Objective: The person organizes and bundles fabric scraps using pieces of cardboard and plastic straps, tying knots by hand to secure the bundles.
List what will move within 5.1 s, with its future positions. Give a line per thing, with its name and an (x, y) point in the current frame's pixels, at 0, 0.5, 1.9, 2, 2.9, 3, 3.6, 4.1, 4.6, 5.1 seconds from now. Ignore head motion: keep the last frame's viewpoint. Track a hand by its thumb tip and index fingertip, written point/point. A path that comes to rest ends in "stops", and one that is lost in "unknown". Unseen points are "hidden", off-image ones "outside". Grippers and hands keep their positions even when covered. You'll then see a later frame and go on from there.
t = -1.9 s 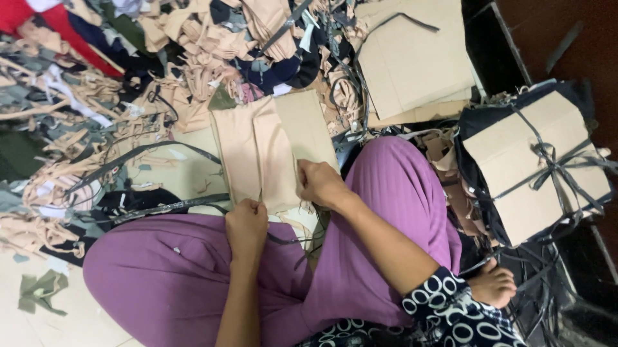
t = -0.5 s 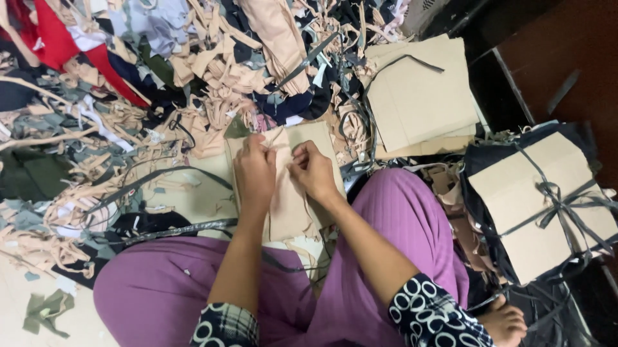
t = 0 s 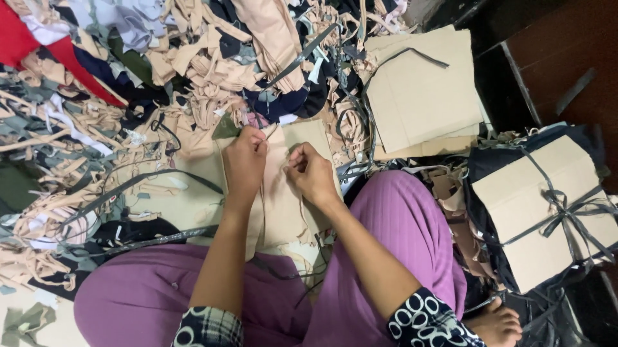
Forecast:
left hand: (265, 145)/(262, 140) (263, 161)/(259, 155) (257, 226)/(256, 222) (257, 229)/(255, 226) (271, 230)/(263, 228) (271, 224)/(262, 221) (252, 60)/(242, 40) (260, 31)/(254, 19) (267, 16)/(266, 12) (254, 17)/(255, 21)
right hand: (286, 170)/(291, 161) (291, 176)/(295, 166) (291, 231)/(282, 209) (300, 227)/(287, 205) (308, 212)/(302, 197) (301, 207)/(297, 188) (254, 28)/(262, 7) (273, 7)/(275, 6) (269, 15)/(272, 6) (280, 10)/(278, 8)

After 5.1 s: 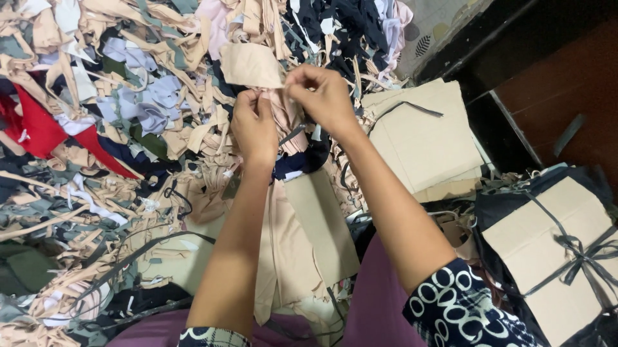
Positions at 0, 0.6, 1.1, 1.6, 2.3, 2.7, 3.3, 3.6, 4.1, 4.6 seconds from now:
beige fabric piece: (253, 67) (341, 31) (331, 192) (314, 294) (305, 274) (306, 273) (333, 248) (322, 241) (323, 234) (320, 233)
left hand: (261, 95)/(262, 98) (242, 104)/(237, 101) (347, 213)/(294, 159) (287, 259)/(295, 263) (287, 239)/(275, 223) (269, 263)/(257, 240) (382, 327)/(329, 294) (390, 306)/(336, 277) (367, 304)/(361, 288) (322, 266)/(315, 268)
right hand: (285, 91)/(283, 89) outside (355, 152)/(362, 135) (339, 299)/(328, 287) (332, 303)/(323, 290) (345, 279)/(334, 265) (318, 198)/(306, 197) (291, 197)/(288, 194) (315, 192)/(316, 193) (342, 237)/(342, 230)

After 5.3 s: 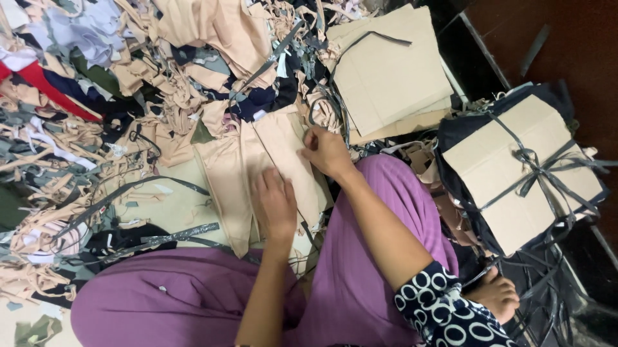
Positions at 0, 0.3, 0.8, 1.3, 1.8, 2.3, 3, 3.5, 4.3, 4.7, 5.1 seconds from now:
beige fabric piece: (290, 162) (289, 160) (293, 159) (292, 155) (295, 162) (287, 154) (287, 161) (265, 150) stops
left hand: (287, 179)/(274, 171) (285, 165)/(260, 144) (290, 160)/(267, 137) (275, 154)/(265, 129) (276, 152)/(264, 126) (283, 193)/(273, 179) (303, 220)/(294, 214) (222, 161)/(218, 158) (264, 227)/(249, 221) (263, 228)/(262, 227) (256, 199)/(249, 190)
right hand: (303, 154)/(307, 148) (294, 140)/(296, 130) (295, 138)/(298, 129) (299, 135)/(303, 129) (291, 113)/(292, 110) (294, 154)/(298, 155) (292, 202)/(300, 199) (245, 181)/(241, 181) (265, 211)/(267, 201) (266, 218)/(266, 207) (271, 176)/(267, 168)

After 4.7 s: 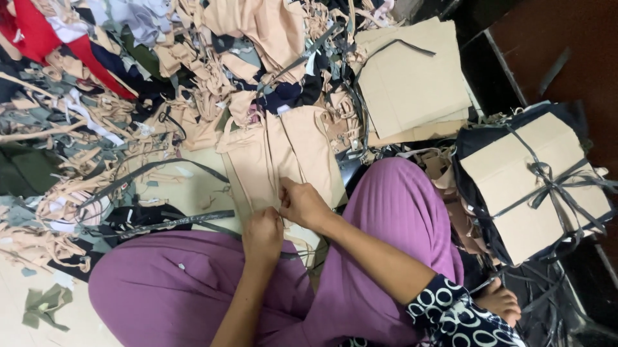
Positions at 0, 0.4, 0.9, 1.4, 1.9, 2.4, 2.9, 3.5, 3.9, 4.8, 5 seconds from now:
left hand: (276, 220)/(275, 219) (275, 190)/(268, 181) (274, 175)/(271, 154) (279, 162)/(274, 148) (276, 157)/(275, 138) (283, 174)/(276, 153) (289, 179)/(281, 151) (284, 167)/(273, 140) (187, 52)/(166, 22) outside outside
right hand: (282, 210)/(283, 199) (291, 169)/(288, 161) (295, 162)/(287, 149) (286, 154)/(282, 146) (289, 149)/(281, 136) (288, 159)/(281, 143) (296, 151)/(289, 132) (291, 148)/(282, 132) (189, 25)/(178, 2) unknown

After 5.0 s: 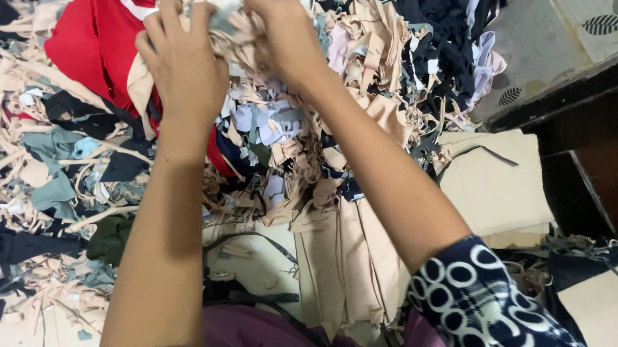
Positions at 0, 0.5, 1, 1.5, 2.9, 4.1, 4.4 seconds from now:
bunch of mixed fabric scraps: (232, 34) (236, 43) (255, 38) (386, 218) (350, 234) (341, 234) (338, 233)
left hand: (206, 57)/(206, 13) (225, 92)/(230, 69) (194, 45)/outside (395, 285)/(339, 219) (326, 259)/(322, 226) (340, 250)/(326, 226) (318, 240)/(317, 219)
right hand: (268, 36)/(246, 22) (267, 87)/(257, 17) unknown

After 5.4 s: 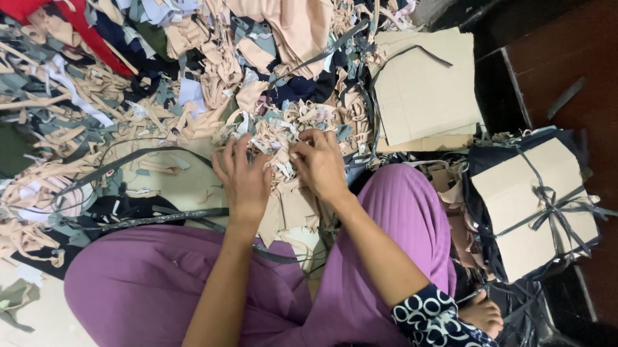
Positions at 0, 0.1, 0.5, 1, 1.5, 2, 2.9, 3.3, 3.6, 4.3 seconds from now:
bunch of mixed fabric scraps: (280, 140) (280, 139) (284, 139) (285, 140) (286, 140) (289, 146) (290, 149) (287, 149) (283, 151) (284, 154)
left hand: (267, 167)/(264, 159) (263, 170)/(261, 162) (283, 179)/(273, 160) (286, 178)/(268, 160) (286, 185)/(281, 183) (297, 196)/(288, 178) (280, 205)/(277, 196) (282, 212)/(282, 202) (279, 206)/(280, 201) (285, 204)/(287, 198)
right hand: (295, 159)/(292, 154) (298, 159)/(297, 154) (297, 179)/(295, 163) (302, 186)/(300, 175) (296, 196)/(297, 183) (299, 201)/(299, 188) (320, 189)/(315, 181) (296, 206)/(294, 200) (299, 203)/(295, 196) (295, 209)/(291, 200)

